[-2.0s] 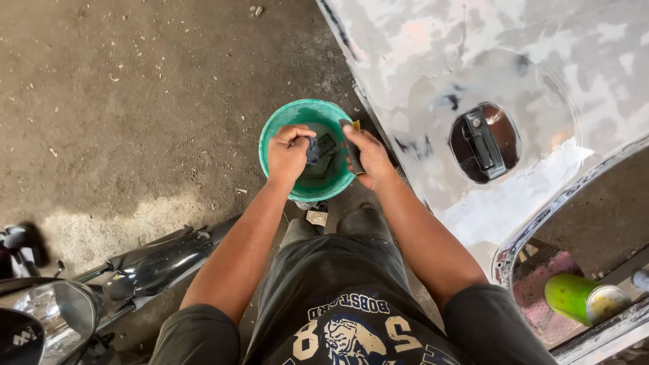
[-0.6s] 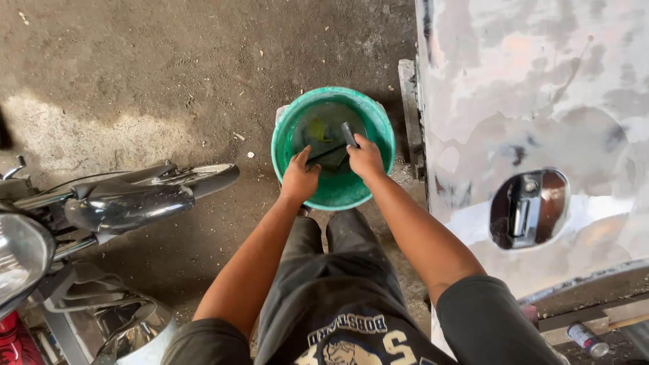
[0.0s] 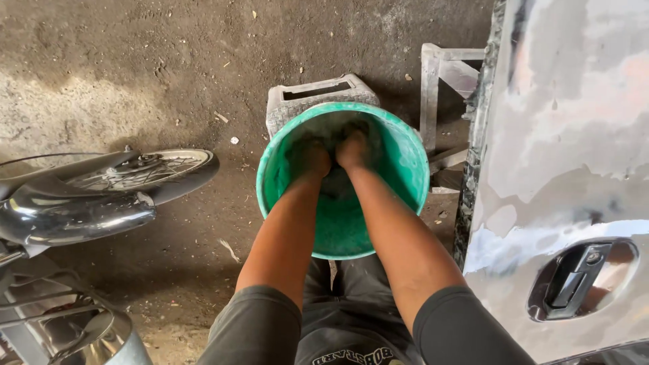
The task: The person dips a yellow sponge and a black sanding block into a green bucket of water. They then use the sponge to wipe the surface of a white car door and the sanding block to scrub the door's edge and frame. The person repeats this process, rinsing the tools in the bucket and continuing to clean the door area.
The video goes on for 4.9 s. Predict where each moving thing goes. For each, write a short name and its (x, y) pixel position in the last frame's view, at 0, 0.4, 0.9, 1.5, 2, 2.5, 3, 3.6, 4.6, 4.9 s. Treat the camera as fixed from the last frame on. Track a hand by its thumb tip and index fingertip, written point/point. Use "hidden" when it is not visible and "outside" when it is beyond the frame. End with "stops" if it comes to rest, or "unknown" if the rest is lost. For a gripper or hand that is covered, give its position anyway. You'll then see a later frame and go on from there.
yellow and grey sponge: (335, 157) (337, 167) (311, 139) (321, 137) (313, 161) (329, 135) (326, 201) outside outside outside
black sanding block: (363, 132) (358, 123) (352, 113) (358, 119) (340, 120) (348, 127) (336, 194) outside outside outside
left hand: (322, 153)/(319, 147) (345, 188)/(329, 150) (313, 153)/(305, 138) (323, 141)/(319, 136) (293, 160)/(293, 160) (322, 141)/(316, 134) (318, 200)/(317, 203) outside outside outside
right hand: (342, 141)/(345, 133) (352, 127)/(343, 130) (349, 126)/(356, 113) (356, 136)/(353, 123) (334, 128)/(333, 117) (343, 138)/(353, 128) (339, 175)/(328, 164) outside outside outside

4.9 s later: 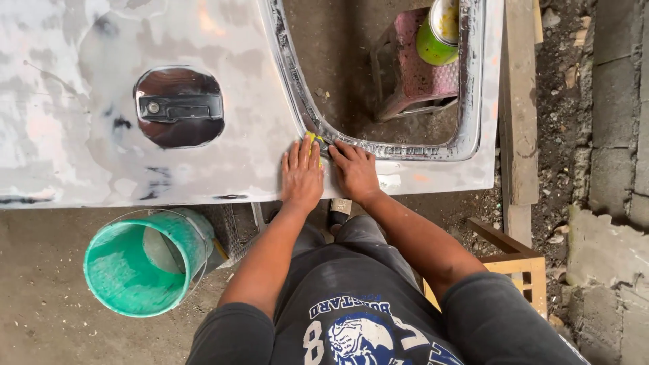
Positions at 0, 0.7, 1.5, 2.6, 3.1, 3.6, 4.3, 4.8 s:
yellow and grey sponge: (314, 145) (284, 78) (244, 39) outside outside stops
black sanding block: (329, 148) (306, 109) (268, 22) (267, 20) (264, 33) (270, 40) outside outside
left hand: (320, 167)/(313, 142) (285, 103)/(288, 84) (249, 65)/(247, 45) (240, 23)/outside (236, 25)/outside (238, 28)/outside stops
right hand: (338, 167)/(330, 147) (303, 119)/(309, 108) (263, 30)/(272, 20) (264, 36)/(267, 26) (271, 37)/(276, 22) (273, 39)/(282, 34) outside outside

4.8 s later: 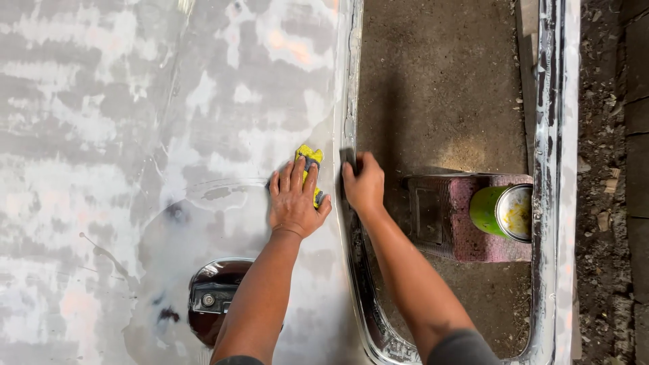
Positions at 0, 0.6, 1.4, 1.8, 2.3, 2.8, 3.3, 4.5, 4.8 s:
black sanding block: (348, 162) (347, 140) (348, 185) (348, 148) (353, 138) (354, 137) (359, 142) (358, 155) (360, 150)
right hand: (344, 165)/(353, 161) (344, 145)/(354, 141) (344, 184)/(355, 181) (344, 154)/(355, 148) (353, 141)/(361, 139) (352, 142)/(361, 141) (356, 144)/(366, 139) (354, 159)/(363, 155) (356, 151)/(365, 148)

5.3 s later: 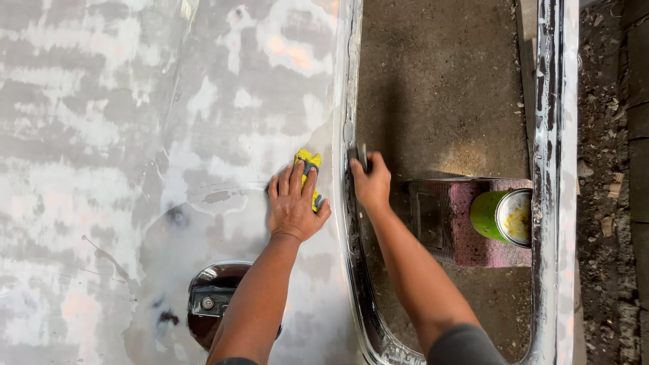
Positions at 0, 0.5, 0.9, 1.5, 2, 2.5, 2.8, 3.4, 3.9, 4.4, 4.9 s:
black sanding block: (358, 157) (359, 177) (358, 194) (358, 201) (362, 201) (362, 184) (360, 154) (356, 148) (355, 164) (351, 171) (359, 166)
right hand: (354, 160)/(363, 158) (354, 180)/(365, 175) (354, 198)/(363, 192) (354, 204)/(364, 200) (357, 204)/(368, 198) (356, 188)/(367, 183) (356, 157)/(367, 152) (352, 152)/(363, 147) (353, 170)/(362, 165) (348, 175)/(359, 171) (352, 168)/(363, 166)

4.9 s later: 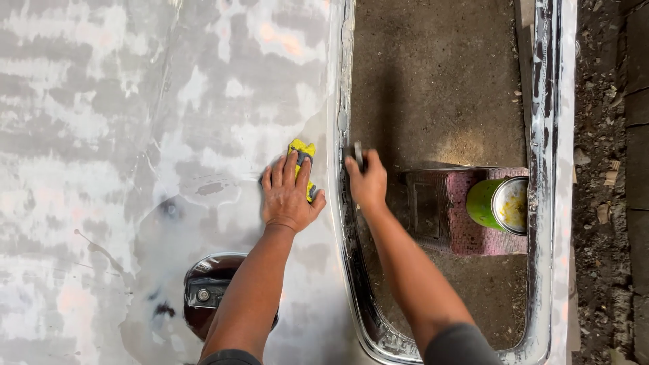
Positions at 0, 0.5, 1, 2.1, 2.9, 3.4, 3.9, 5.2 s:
black sanding block: (355, 156) (355, 194) (354, 201) (350, 174) (353, 194) (353, 206) (355, 217) (347, 165)
right hand: (348, 159)/(359, 157) (350, 200)/(361, 195) (348, 206)/(358, 205) (348, 178)/(358, 166) (350, 199)/(358, 186) (350, 212)/(358, 201) (352, 221)/(360, 209) (344, 168)/(354, 159)

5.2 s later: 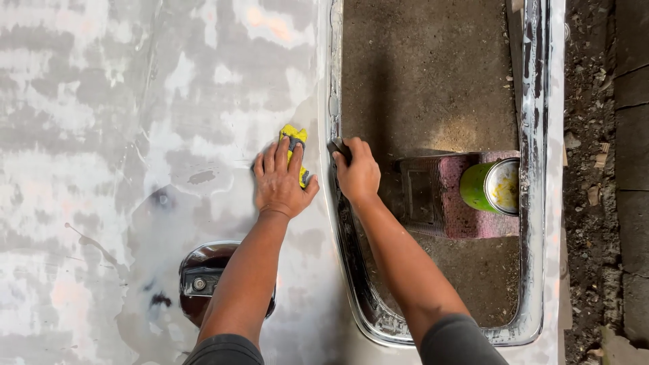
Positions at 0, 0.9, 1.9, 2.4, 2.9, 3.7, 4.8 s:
black sanding block: (340, 150) (352, 213) (349, 189) (344, 176) (342, 166) (350, 206) (351, 200)
right hand: (337, 153)/(347, 144) (349, 218)/(360, 205) (344, 195)/(355, 183) (341, 180)/(351, 169) (341, 172)/(351, 161) (347, 211)/(356, 200) (345, 203)/(358, 192)

